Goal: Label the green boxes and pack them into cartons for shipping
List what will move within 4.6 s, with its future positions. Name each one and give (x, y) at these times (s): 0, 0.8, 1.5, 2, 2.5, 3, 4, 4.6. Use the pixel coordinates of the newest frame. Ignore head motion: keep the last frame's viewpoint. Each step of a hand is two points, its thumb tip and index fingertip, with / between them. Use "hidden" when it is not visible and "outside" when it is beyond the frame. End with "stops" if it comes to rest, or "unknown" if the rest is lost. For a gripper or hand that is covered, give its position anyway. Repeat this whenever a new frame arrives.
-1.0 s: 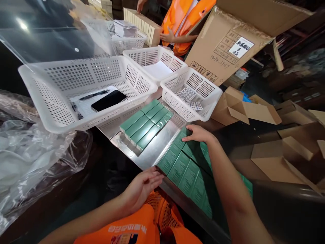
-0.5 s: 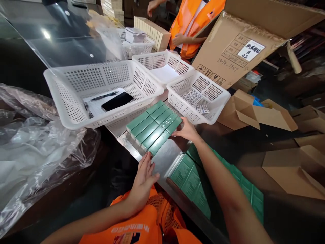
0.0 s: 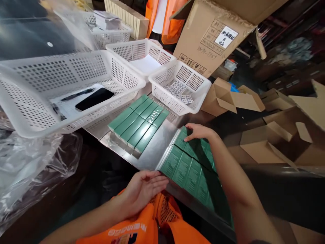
pair of green boxes: (169, 140) (161, 131) (160, 128) stops
pair of green boxes: (188, 155) (188, 155) (181, 148) (167, 135) (185, 149) stops
pair of green boxes: (198, 163) (198, 163) (198, 163) (198, 163) (198, 163) (184, 151) (172, 143) (172, 143)
pair of green boxes: (208, 171) (208, 171) (208, 171) (208, 171) (208, 171) (208, 171) (217, 172) (182, 143)
left hand: (155, 176)/(161, 174) (151, 173)/(142, 155) (170, 186)/(168, 176) (163, 178)/(149, 160) (200, 150)/(201, 142) (193, 137)/(194, 135) (209, 136)/(206, 134) (186, 131)/(184, 126)

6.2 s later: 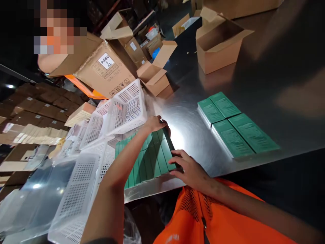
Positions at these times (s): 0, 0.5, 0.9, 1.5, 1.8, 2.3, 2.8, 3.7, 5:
pair of green boxes: (117, 155) (117, 155) (117, 155) (117, 155) (117, 155) (117, 155) (117, 155) (117, 164) (117, 162)
pair of green boxes: (121, 148) (121, 148) (121, 148) (121, 148) (121, 148) (121, 148) (121, 148) (121, 148) (102, 163)
pair of green boxes: (129, 149) (129, 149) (129, 149) (129, 149) (129, 149) (129, 149) (129, 149) (129, 149) (126, 157)
pair of green boxes: (133, 168) (133, 168) (133, 168) (133, 168) (133, 168) (133, 168) (133, 168) (133, 168) (134, 153)
pair of green boxes: (138, 161) (138, 161) (138, 161) (138, 161) (138, 161) (138, 161) (138, 161) (138, 161) (139, 150)
pair of green boxes: (219, 121) (219, 121) (216, 121) (170, 137) (173, 137) (172, 138) (172, 138) (172, 138) (169, 137)
pair of green boxes: (235, 116) (235, 116) (235, 116) (235, 116) (235, 116) (233, 117) (178, 134) hidden (175, 134)
left hand: (165, 124)/(160, 120) (175, 116)/(170, 112) unknown
right hand: (173, 172)/(168, 164) (239, 158)/(223, 145) (238, 154)/(219, 147) (183, 170)/(178, 157) (188, 175)/(181, 156) (256, 151)/(232, 145) (190, 164)/(184, 157) (186, 133)/(185, 125) (180, 126)/(182, 121)

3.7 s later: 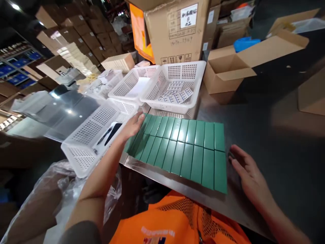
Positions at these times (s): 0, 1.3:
pair of green boxes: (199, 146) (191, 144)
pair of green boxes: (209, 148) (201, 146)
pair of green boxes: (220, 151) (211, 149)
left hand: (146, 116)/(146, 113) (131, 123)/(138, 122)
right hand: (232, 159)/(231, 147) (228, 145)/(227, 140)

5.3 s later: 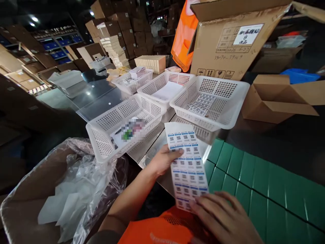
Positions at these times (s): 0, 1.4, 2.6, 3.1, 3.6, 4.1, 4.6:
sheet of QR code labels: (187, 166) (185, 177) (179, 189) (179, 188) (193, 194) (183, 193) (185, 193)
QR code sticker: hidden hidden hidden hidden (214, 191) (225, 171) (217, 179)
left hand: (187, 151)/(187, 149) (184, 167)/(186, 156) (180, 175)/(171, 178) (181, 176)/(172, 180) (190, 175)/(182, 175) (180, 175)/(176, 182) (181, 176)/(175, 185)
right hand: (198, 221)/(193, 204) (200, 174)/(202, 167) (206, 169)/(218, 159) (203, 171)/(212, 166) (214, 192)/(214, 193) (224, 169)/(229, 171) (216, 177)/(225, 164)

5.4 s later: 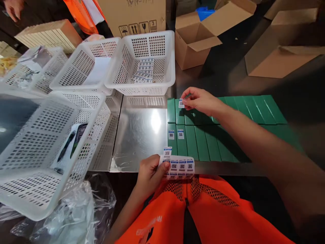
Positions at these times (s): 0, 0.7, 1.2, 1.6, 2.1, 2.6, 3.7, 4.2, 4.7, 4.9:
sheet of QR code labels: (178, 167) (171, 163) (180, 166) (175, 166) (167, 158) (178, 168) (42, 159) outside (103, 180) (138, 187)
QR code sticker: (182, 103) (178, 107) (179, 109) stops
QR code sticker: (167, 152) (159, 146) (177, 97) (171, 106) stops
QR code sticker: hidden hidden hidden hidden (179, 146) (181, 145) (190, 104) (188, 108) stops
left hand: (168, 160)/(165, 172) (162, 154)/(159, 167) (171, 160)/(169, 171) (167, 160)/(163, 171) (156, 151)/(158, 162) (161, 148)/(156, 165) (65, 125)/(68, 139) outside/(11, 136) unknown
right hand: (178, 103)/(182, 98) (170, 116)/(174, 108) (172, 99)/(180, 94) (169, 110)/(172, 96) (177, 150)/(175, 142) (186, 144)/(183, 146) (189, 102)/(195, 90) (186, 107)/(192, 95) (182, 105)/(192, 99) (173, 128)/(173, 119)

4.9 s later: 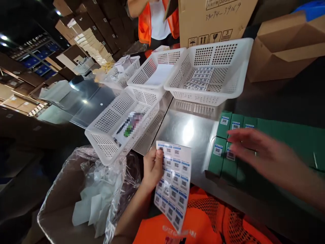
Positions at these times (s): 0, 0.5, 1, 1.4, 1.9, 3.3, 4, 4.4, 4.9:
sheet of QR code labels: (173, 183) (197, 166) (208, 176) (202, 178) (203, 180) (223, 190) (236, 199) (230, 196) (226, 184)
QR code sticker: (177, 151) (207, 149) (223, 167) (255, 162) (243, 161) (246, 161) stops
QR code sticker: (168, 149) (196, 146) (206, 160) (200, 162) (200, 164) (261, 132) stops
QR code sticker: hidden hidden hidden (197, 156) (198, 158) (214, 165) (290, 130) (279, 135) (287, 135)
left hand: (161, 150)/(163, 160) (191, 146)/(188, 149) (199, 156)/(191, 166) (193, 159)/(187, 166) (195, 161)/(189, 169) (210, 169)/(199, 180) (225, 188)/(205, 193) (218, 184)/(204, 192) (213, 172)/(203, 183)
right hand: (228, 144)/(227, 135) (214, 152)/(217, 147) (229, 168)/(230, 170) (253, 159)/(261, 143) (242, 158)/(255, 142) (254, 132)/(271, 120) (286, 128)/(296, 122) (273, 134)/(286, 117) (245, 181)/(239, 166)

